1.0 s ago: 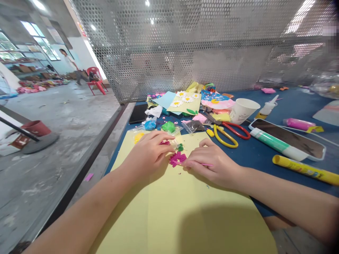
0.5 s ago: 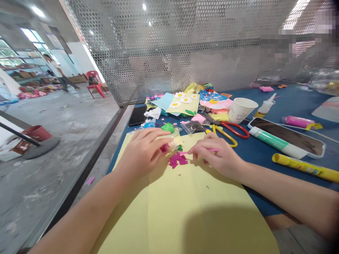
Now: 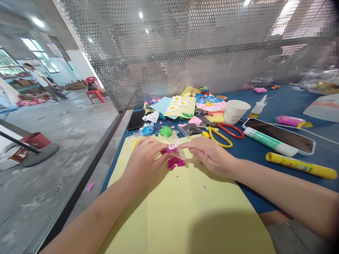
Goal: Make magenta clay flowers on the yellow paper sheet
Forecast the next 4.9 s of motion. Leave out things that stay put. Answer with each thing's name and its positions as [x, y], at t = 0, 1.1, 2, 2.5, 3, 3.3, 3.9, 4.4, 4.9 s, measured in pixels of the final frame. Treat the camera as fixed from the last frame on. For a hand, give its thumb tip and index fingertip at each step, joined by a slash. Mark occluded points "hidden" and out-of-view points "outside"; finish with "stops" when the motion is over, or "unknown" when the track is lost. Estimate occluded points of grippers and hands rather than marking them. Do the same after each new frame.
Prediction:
pink clay sculpting tool: hidden hidden [210, 165] [205, 162] [202, 160] [202, 163] [201, 160] [204, 159] [205, 158]
plastic bag of magenta clay: [172, 150] [174, 161] [166, 150] [161, 144] stops
small magenta clay petal: hidden hidden [182, 150] [186, 140] [179, 155] [178, 153] [180, 159] [180, 160] [184, 160]
left hand: [172, 152]/[171, 152] [179, 157]/[177, 157] [178, 159]/[181, 147] [174, 155]/[177, 154] [177, 158]/[181, 161] [176, 153]/[180, 159] [177, 158]/[178, 165] [180, 160]/[179, 167] [182, 161]/[184, 163]
right hand: [191, 149]/[177, 149] [183, 164]/[178, 166] [187, 151]/[198, 162] [190, 144]/[183, 144] [186, 160]/[176, 158] [185, 162]/[172, 159] [193, 162]/[181, 163] [183, 163]/[178, 161] [182, 162]/[180, 161]

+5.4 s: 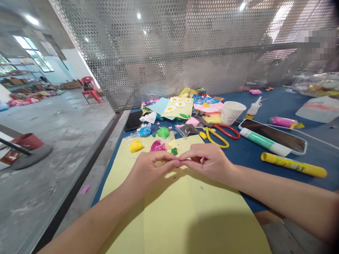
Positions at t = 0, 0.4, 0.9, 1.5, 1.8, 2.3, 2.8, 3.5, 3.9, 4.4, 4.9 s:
pink clay sculpting tool: [202, 160] [204, 160] [205, 159] [205, 158] [206, 161] [206, 158] [204, 157] [211, 171] [205, 162] [205, 165] [202, 170]
small magenta clay petal: [180, 161] [178, 160] [179, 160] [180, 160] [182, 161] [180, 163] [178, 162] [178, 163] [179, 162] [181, 165] [183, 169]
left hand: [179, 163]/[182, 165] [181, 163]/[181, 158] [177, 163]/[178, 161] [179, 163]/[177, 159] [181, 164]/[187, 165] [184, 159]/[184, 166] [175, 151]/[184, 167] [173, 148]/[185, 168] [174, 149]/[186, 167] [178, 152]/[188, 169] [176, 153]/[191, 175]
right hand: [181, 161]/[177, 161] [183, 159]/[179, 161] [181, 162]/[176, 156] [183, 159]/[180, 161] [183, 161]/[180, 162] [183, 160]/[179, 157] [183, 160]/[178, 164] [195, 173]/[181, 166] [186, 160]/[181, 162] [184, 165]/[178, 165] [183, 171]/[177, 169]

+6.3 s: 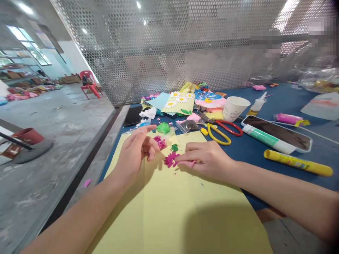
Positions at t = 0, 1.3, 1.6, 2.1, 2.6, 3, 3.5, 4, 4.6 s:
pink clay sculpting tool: [194, 164] [186, 166] [187, 169] [197, 149] [193, 152] [190, 155] [203, 168] stops
plastic bag of magenta clay: [160, 143] [160, 143] [158, 144] [159, 150] [161, 143] [159, 142] [156, 143] [155, 142] [155, 140]
small magenta clay petal: [175, 162] [171, 156] hidden hidden hidden hidden hidden hidden hidden
left hand: [149, 130]/[156, 129] [158, 151]/[168, 156] [151, 144]/[159, 136] [147, 144]/[154, 137] [155, 148]/[163, 140] [154, 144]/[161, 136] [152, 144]/[157, 133] unknown
right hand: [182, 161]/[176, 164] [182, 162]/[173, 159] [185, 165]/[175, 167] [193, 146]/[182, 147] [192, 149]/[180, 150] [186, 148]/[181, 140] unknown

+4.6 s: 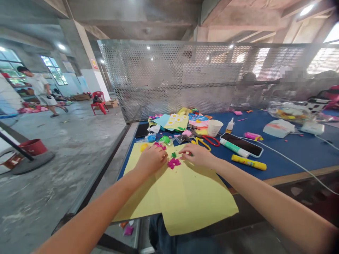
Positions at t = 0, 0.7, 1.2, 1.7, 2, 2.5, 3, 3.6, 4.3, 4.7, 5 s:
magenta clay flower: [174, 163] [174, 163] [175, 162] [174, 162] [174, 163] [174, 159] [175, 153] [175, 144] stops
left hand: [165, 156]/[167, 158] [168, 160]/[172, 162] [173, 160]/[171, 164] [175, 164]/[174, 161] [174, 167]/[174, 168] [176, 160]/[176, 164] [179, 157]/[179, 159] [175, 146]/[174, 147] [174, 145]/[177, 148] [171, 143]/[173, 142] [174, 146]/[171, 142]
right hand: [184, 153]/[180, 155] [179, 156]/[172, 158] [177, 158]/[174, 158] [178, 161]/[179, 165] [177, 160]/[177, 163] [177, 158]/[177, 161] [178, 152]/[177, 154] [177, 148]/[176, 149] stops

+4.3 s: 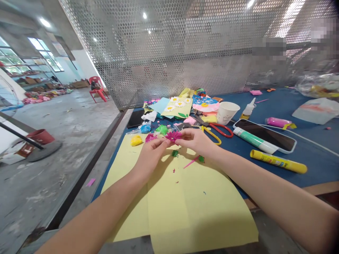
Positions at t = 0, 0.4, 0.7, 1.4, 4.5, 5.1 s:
plastic bag of magenta clay: [150, 138] [150, 138] [150, 138] [152, 140] [151, 146] [151, 142]
magenta clay flower: [174, 136] [174, 136] [173, 137] [169, 166] stops
left hand: [170, 140]/[174, 144] [165, 137]/[169, 136] [171, 141]/[168, 135] [150, 137]/[153, 132] [151, 145]/[153, 139] [152, 144]/[153, 137]
right hand: [174, 142]/[173, 140] [175, 141]/[173, 140] [175, 141]/[175, 143] [175, 150]/[170, 151] unknown

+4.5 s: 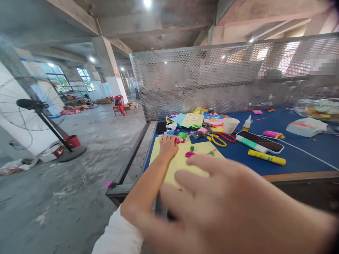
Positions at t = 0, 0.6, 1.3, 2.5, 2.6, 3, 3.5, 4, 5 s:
plastic bag of magenta clay: [177, 141] [177, 139] [186, 142] [187, 145] [188, 147] [188, 150] [178, 141] [175, 139] hidden
small pinch of magenta clay: hidden hidden hidden hidden [191, 146] [191, 147] [196, 139] [194, 144] [191, 146]
left hand: [174, 143]/[175, 140] [175, 142]/[176, 138] [185, 144]/[185, 140] [188, 145]/[187, 147] [189, 146]/[187, 149] [189, 147]/[186, 149] [176, 141]/[179, 142] [192, 148]/[194, 147] [191, 146]/[189, 146]
right hand: [173, 194]/[150, 186] [200, 140]/[200, 140] [193, 144]/[190, 144] [193, 144]/[189, 146] [193, 145]/[190, 146] [191, 149]/[189, 148] [195, 138]/[195, 139] [190, 146]/[192, 148] [192, 145]/[192, 148]

